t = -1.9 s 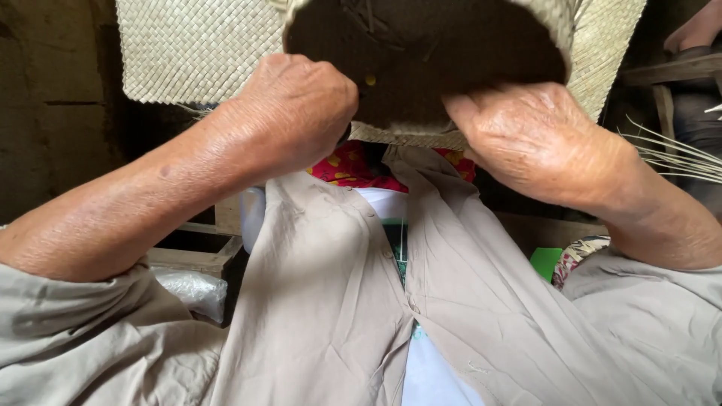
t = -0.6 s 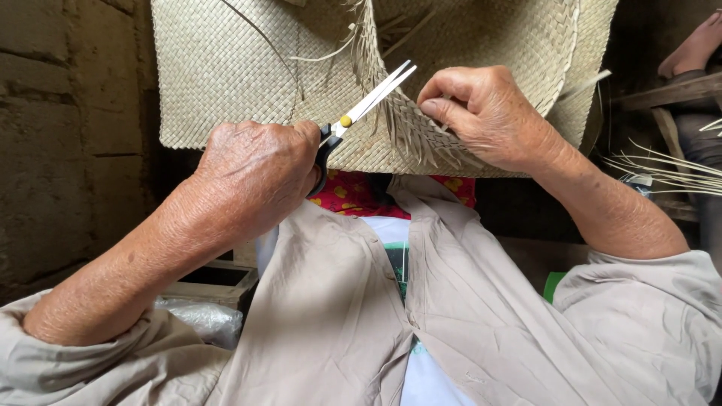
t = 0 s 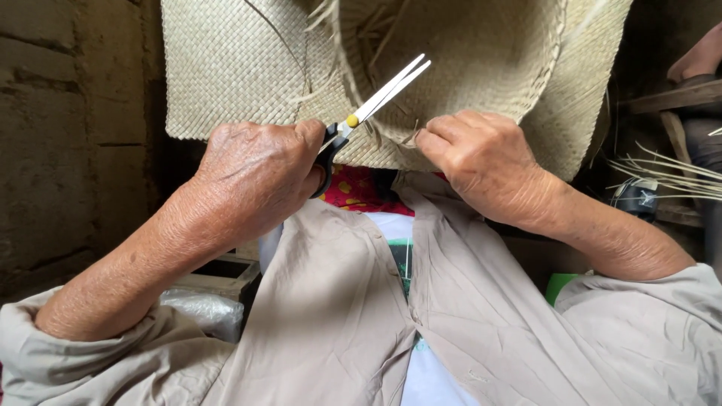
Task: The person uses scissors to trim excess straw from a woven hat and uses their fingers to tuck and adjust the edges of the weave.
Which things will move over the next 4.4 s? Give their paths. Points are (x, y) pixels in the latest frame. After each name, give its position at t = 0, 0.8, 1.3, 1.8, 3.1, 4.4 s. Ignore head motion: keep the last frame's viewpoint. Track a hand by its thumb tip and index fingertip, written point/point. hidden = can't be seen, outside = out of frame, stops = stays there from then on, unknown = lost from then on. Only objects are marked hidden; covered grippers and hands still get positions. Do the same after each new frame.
black-handled scissors with yellow pivot: (353, 121) (317, 171) (309, 168) (318, 202) (367, 203) (378, 55)
woven straw hat with frayed fringe: (449, 56) (394, 86) (387, 99) (390, 102) (391, 112) (455, 31)
left hand: (309, 165)/(290, 159) (250, 206)/(260, 215) (253, 201)/(257, 210) (269, 231)/(265, 240) (325, 231)/(320, 245) (371, 77)/(354, 35)
right hand: (437, 129)/(436, 145) (446, 148)/(391, 126) (438, 157)/(427, 162) (436, 162)/(420, 168) (422, 173)/(403, 173) (449, 117)/(453, 117)

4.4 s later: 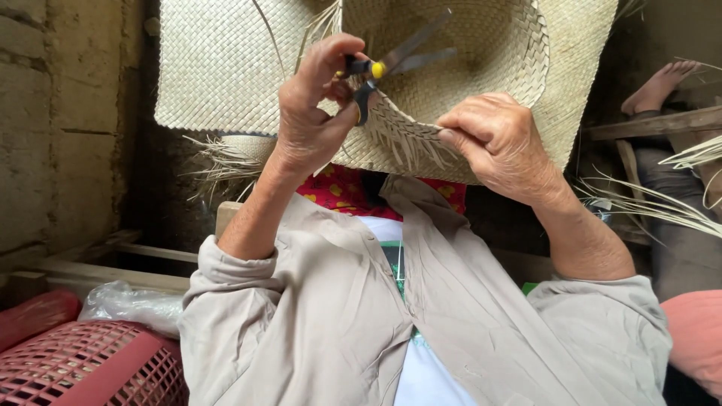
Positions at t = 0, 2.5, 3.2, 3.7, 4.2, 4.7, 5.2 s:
black-handled scissors with yellow pivot: (378, 70) (304, 20) (263, 38) (370, 37) (365, 35) (352, 97) (381, 105)
woven straw hat with frayed fringe: (446, 56) (448, 61) (461, 57) (442, 54) (458, 59) (454, 66) (476, 76)
left hand: (369, 89)/(360, 49) (358, 45)/(328, 23) (330, 49)/(296, 24) (392, 68)/(361, 17) (379, 43)/(359, 13) (397, 109)/(366, 87) (405, 116)/(379, 88)
right hand: (436, 131)/(440, 132) outside/(555, 15) (571, 37)/(568, 52) (474, 108)/(486, 105) (533, 49)/(540, 20) (525, 81)/(526, 52) (479, 133)/(466, 134)

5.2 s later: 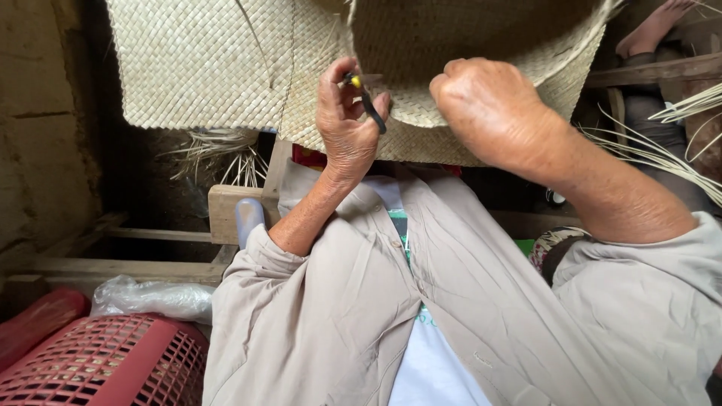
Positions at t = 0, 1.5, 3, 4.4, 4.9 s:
black-handled scissors with yellow pivot: (357, 82) (332, 109) (399, 108) (348, 122) (279, 80)
woven straw hat with frayed fringe: (474, 39) (465, 33) (469, 28) (423, 47) (426, 60)
left hand: (387, 94)/(352, 61) (351, 155)/(304, 122) (362, 140)/(352, 128) (300, 125)/(294, 148) (331, 98)/(309, 79)
right hand: (476, 109)/(461, 112) (455, 86)/(442, 90) (462, 91)/(446, 93) (577, 45)/(539, 40) (535, 49)/outside

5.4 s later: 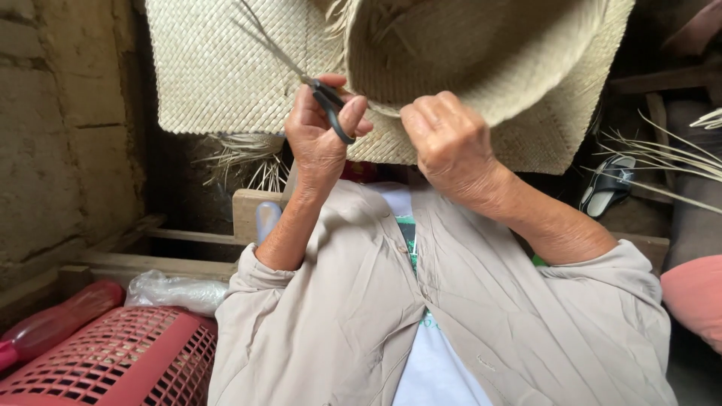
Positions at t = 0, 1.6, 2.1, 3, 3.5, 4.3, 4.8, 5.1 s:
black-handled scissors with yellow pivot: (307, 80) (266, 25) (346, 0) (378, 43) (394, 33) (391, 36) (381, 32) (374, 38)
woven straw hat with frayed fringe: (468, 47) hidden (456, 4) (498, 11) (494, 23) (501, 14) (491, 14) (482, 19)
left hand: (361, 101)/(342, 86) (336, 45)/(302, 22) (415, 12)/outside (400, 42)/outside (391, 53)/outside (396, 39)/outside (394, 43)/outside (391, 41)/outside

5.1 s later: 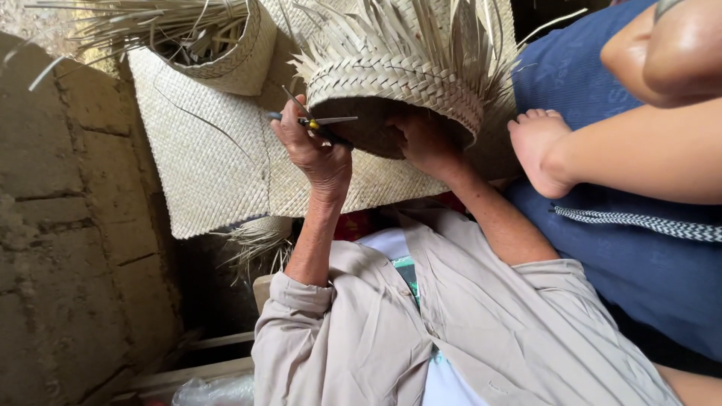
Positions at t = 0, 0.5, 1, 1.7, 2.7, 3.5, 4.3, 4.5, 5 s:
black-handled scissors with yellow pivot: (314, 124) (308, 127) (276, 114) (254, 151) (325, 145) (317, 146) (278, 169) (268, 192) (317, 194)
woven straw hat with frayed fringe: (395, 85) (388, 86) (352, 75) (343, 65) (337, 82) (349, 77) (344, 68) (350, 92) (354, 111)
left hand: (329, 122)/(300, 99) (326, 120)/(295, 103) (304, 120)/(271, 100) (292, 130)/(253, 131) (357, 141)/(329, 136) (356, 141)/(329, 138) (325, 174)/(284, 156) (309, 220)/(267, 181) (272, 203)/(280, 235)
right hand: (391, 134)/(385, 127) (380, 136)/(372, 128) (375, 127)/(369, 127) (442, 79)/(419, 47) (392, 105)/(368, 98) (370, 125)/(376, 133) (361, 130)/(371, 136) (385, 126)/(383, 139) (392, 138)/(389, 145)

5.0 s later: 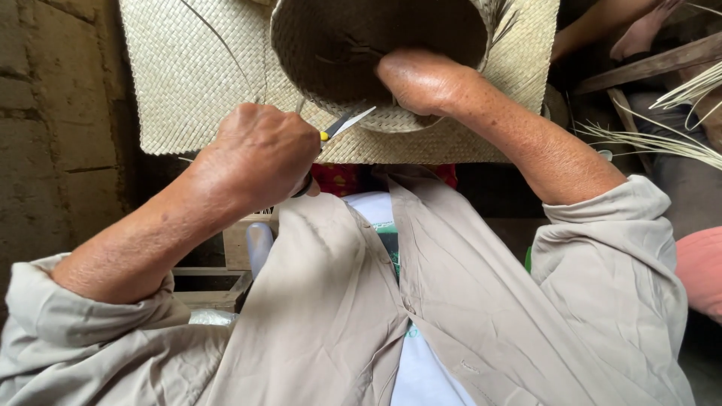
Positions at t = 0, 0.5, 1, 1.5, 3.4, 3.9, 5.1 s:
black-handled scissors with yellow pivot: (325, 135) (366, 126) (373, 126) (372, 125) (312, 104) (323, 63) (377, 58)
woven straw hat with frayed fringe: (381, 51) (378, 52) (376, 54) (379, 56) outside outside outside
left hand: (271, 134)/(276, 172) (322, 140)/(321, 150) (348, 168)/(335, 149) (334, 144)/(334, 149) (335, 140)/(311, 127) (361, 74)/(335, 35) (358, 55)/(364, 16)
right hand: (412, 93)/(407, 101) (401, 93)/(397, 106) (409, 99)/(399, 110) (406, 100)/(398, 113) (668, 296)/(666, 299) (506, 47)/(502, 34) (458, 31)/(458, 44)

